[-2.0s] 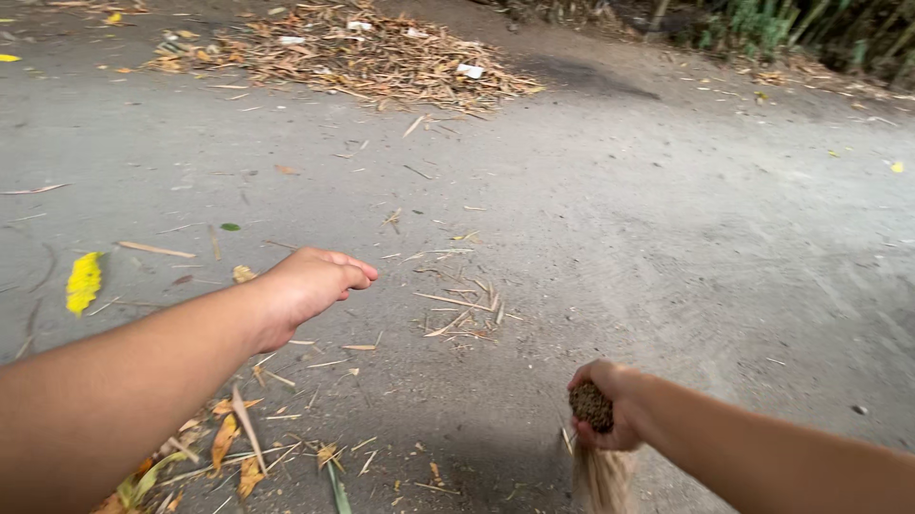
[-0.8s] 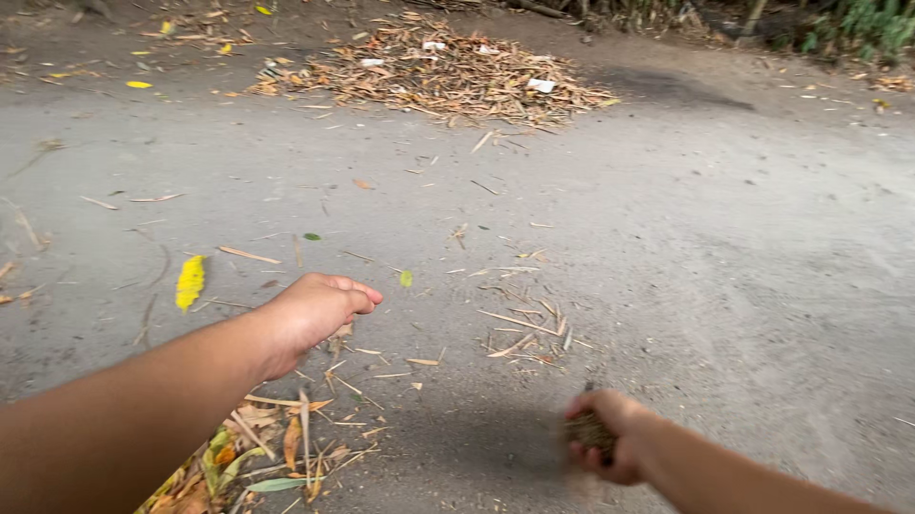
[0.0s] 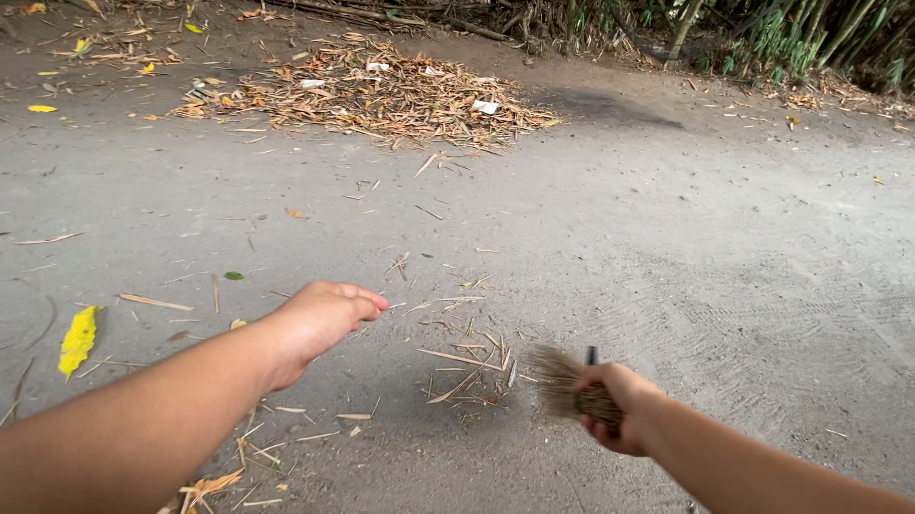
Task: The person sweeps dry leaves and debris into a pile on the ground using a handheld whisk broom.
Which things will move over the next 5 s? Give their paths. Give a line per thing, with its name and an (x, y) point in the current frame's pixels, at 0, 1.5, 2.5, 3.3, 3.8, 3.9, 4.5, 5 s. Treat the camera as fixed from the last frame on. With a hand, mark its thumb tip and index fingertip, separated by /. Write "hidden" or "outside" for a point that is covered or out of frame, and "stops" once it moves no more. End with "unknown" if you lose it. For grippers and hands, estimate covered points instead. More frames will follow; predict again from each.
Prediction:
stick whisk broom with black band: (576, 391) (617, 373) (586, 317) (442, 316) (593, 283) (593, 296) (408, 289) (574, 270)
left hand: (378, 314)/(392, 310) (404, 273)/(411, 276) (434, 242)/(441, 246) (430, 222)/(433, 228) (436, 211)/(440, 216) (424, 209)/(429, 214) (379, 201)/(385, 206) (418, 199)/(422, 203)
right hand: (578, 386)/(587, 397) (610, 363)/(620, 373) (591, 320)/(597, 330) (480, 305)/(476, 321) (593, 281)/(598, 292) (591, 291)/(598, 302) (454, 282)/(450, 298) (577, 267)/(585, 277)

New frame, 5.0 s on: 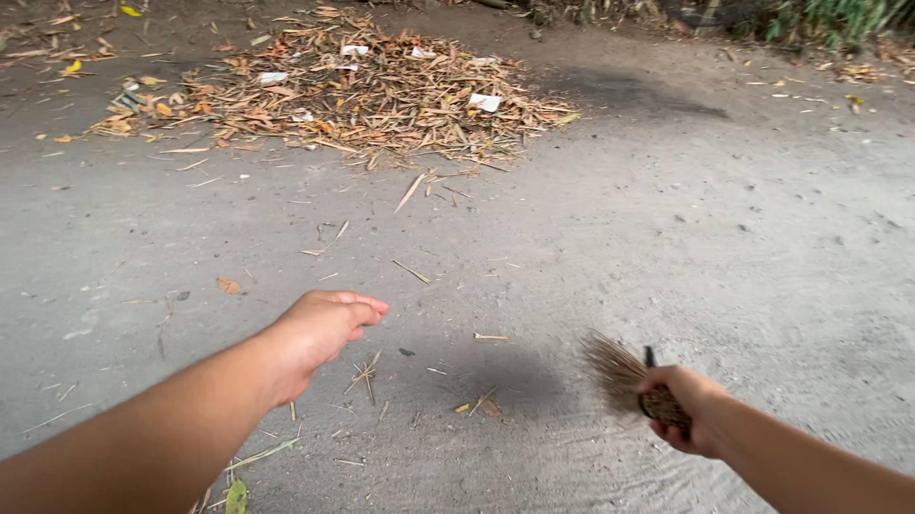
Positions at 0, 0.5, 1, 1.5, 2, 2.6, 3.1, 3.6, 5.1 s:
stick whisk broom with black band: (638, 388) (403, 436) (512, 336) (525, 356) (339, 376) (586, 302) (388, 326) (536, 263) (577, 254)
left hand: (376, 321)/(388, 315) (357, 311)/(365, 308) (397, 274)/(405, 275) (350, 262)/(360, 266) (322, 246)/(333, 248) (384, 224)/(392, 228) (377, 218)/(381, 222) (415, 195)/(421, 201) (409, 169)/(417, 174)
right hand: (644, 386)/(656, 401) (417, 441)/(415, 444) (543, 344)/(543, 357) (525, 362)/(535, 369) (400, 367)/(396, 381) (587, 298)/(595, 311) (422, 319)/(419, 335) (543, 270)/(547, 280) (576, 250)/(581, 259)

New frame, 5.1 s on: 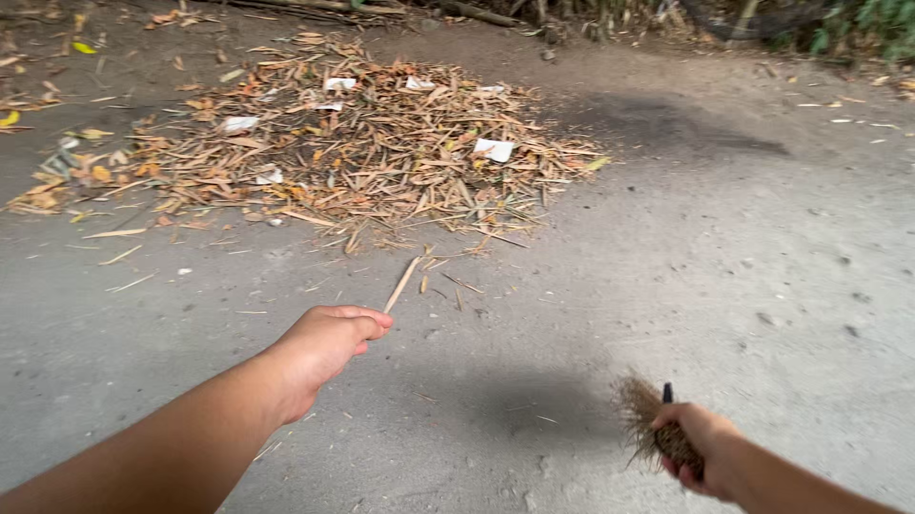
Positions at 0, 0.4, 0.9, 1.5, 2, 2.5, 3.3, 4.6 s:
stick whisk broom with black band: (658, 425) (426, 434) (575, 334) (413, 366) (495, 296) (601, 305) (541, 262) (541, 225)
left hand: (377, 330)/(394, 325) (388, 306)/(399, 306) (383, 276)/(396, 276) (331, 260)/(344, 262) (351, 237)/(363, 239) (377, 221)/(385, 227) (403, 204)/(411, 207) (389, 172)/(396, 176)
right hand: (656, 420)/(665, 434) (469, 434)/(464, 448) (594, 335)/(599, 348) (428, 374)/(435, 380) (527, 289)/(527, 303) (609, 290)/(610, 305) (569, 258)/(569, 272) (562, 217)/(564, 229)

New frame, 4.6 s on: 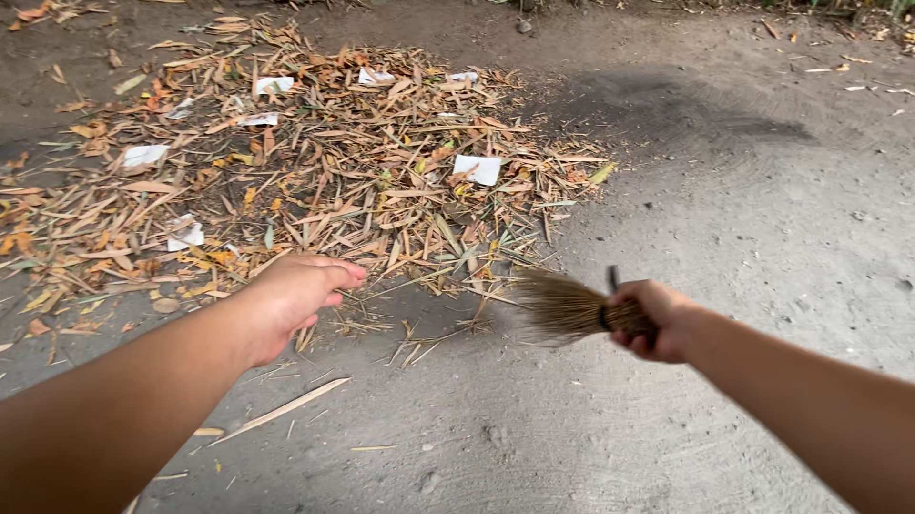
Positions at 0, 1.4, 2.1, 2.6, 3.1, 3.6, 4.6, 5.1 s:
stick whisk broom with black band: (580, 310) (669, 286) (417, 297) (627, 243) (503, 277) (506, 219) (424, 219) (577, 165)
left hand: (353, 279)/(365, 278) (436, 215)/(445, 218) (382, 202)/(392, 205) (416, 185)/(426, 190) (405, 189)/(406, 197) (416, 181)/(421, 185) (382, 154)/(389, 159) (460, 131)/(464, 134)
right hand: (612, 300)/(615, 316) (674, 291)/(684, 301) (465, 290)/(467, 311) (614, 232)/(625, 248) (508, 288)/(516, 293) (536, 221)/(536, 228) (462, 219)/(460, 232) (589, 171)/(590, 182)

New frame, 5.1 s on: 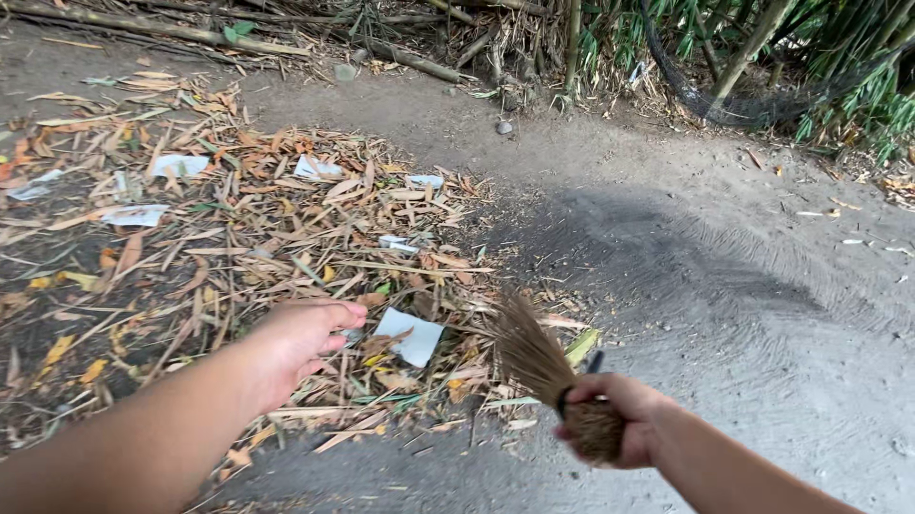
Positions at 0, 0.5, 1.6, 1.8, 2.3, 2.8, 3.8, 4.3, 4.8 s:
stick whisk broom with black band: (550, 374) (573, 381) (533, 336) (511, 368) (290, 316) (403, 314) (342, 327) (628, 418) (492, 381)
left hand: (356, 320)/(368, 315) (372, 317)/(372, 319) (343, 306)/(347, 311) (298, 324)/(308, 328) (117, 363)/(150, 360) (196, 307)/(207, 310) (254, 288)/(270, 286) (415, 280)/(422, 282) (400, 272)/(408, 273)
right hand: (568, 396)/(568, 403) (566, 389)/(575, 395) (537, 358)/(543, 363) (509, 389)/(517, 393) (348, 340)/(347, 344) (409, 341)/(418, 342) (380, 335)/(381, 347) (606, 405)/(617, 419) (515, 378)/(517, 390)

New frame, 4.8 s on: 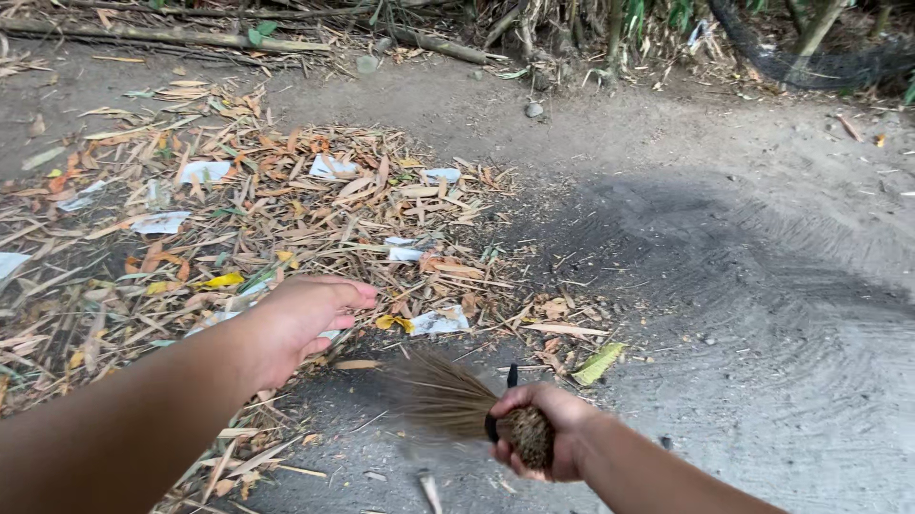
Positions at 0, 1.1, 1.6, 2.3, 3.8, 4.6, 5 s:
stick whisk broom with black band: (472, 411) (550, 382) (651, 346) (506, 336) (503, 262) (585, 289) (494, 240)
left hand: (359, 297)/(374, 295) (456, 265)/(466, 272) (486, 246)/(499, 249) (466, 248)/(471, 252) (493, 193)/(497, 199) (494, 200)/(497, 211) (472, 209)/(475, 220)
right hand: (496, 410)/(502, 422) (554, 392)/(559, 405) (666, 343)/(675, 364) (541, 348)/(538, 362) (556, 275)/(536, 275) (580, 298)/(587, 302) (519, 230)/(513, 250)

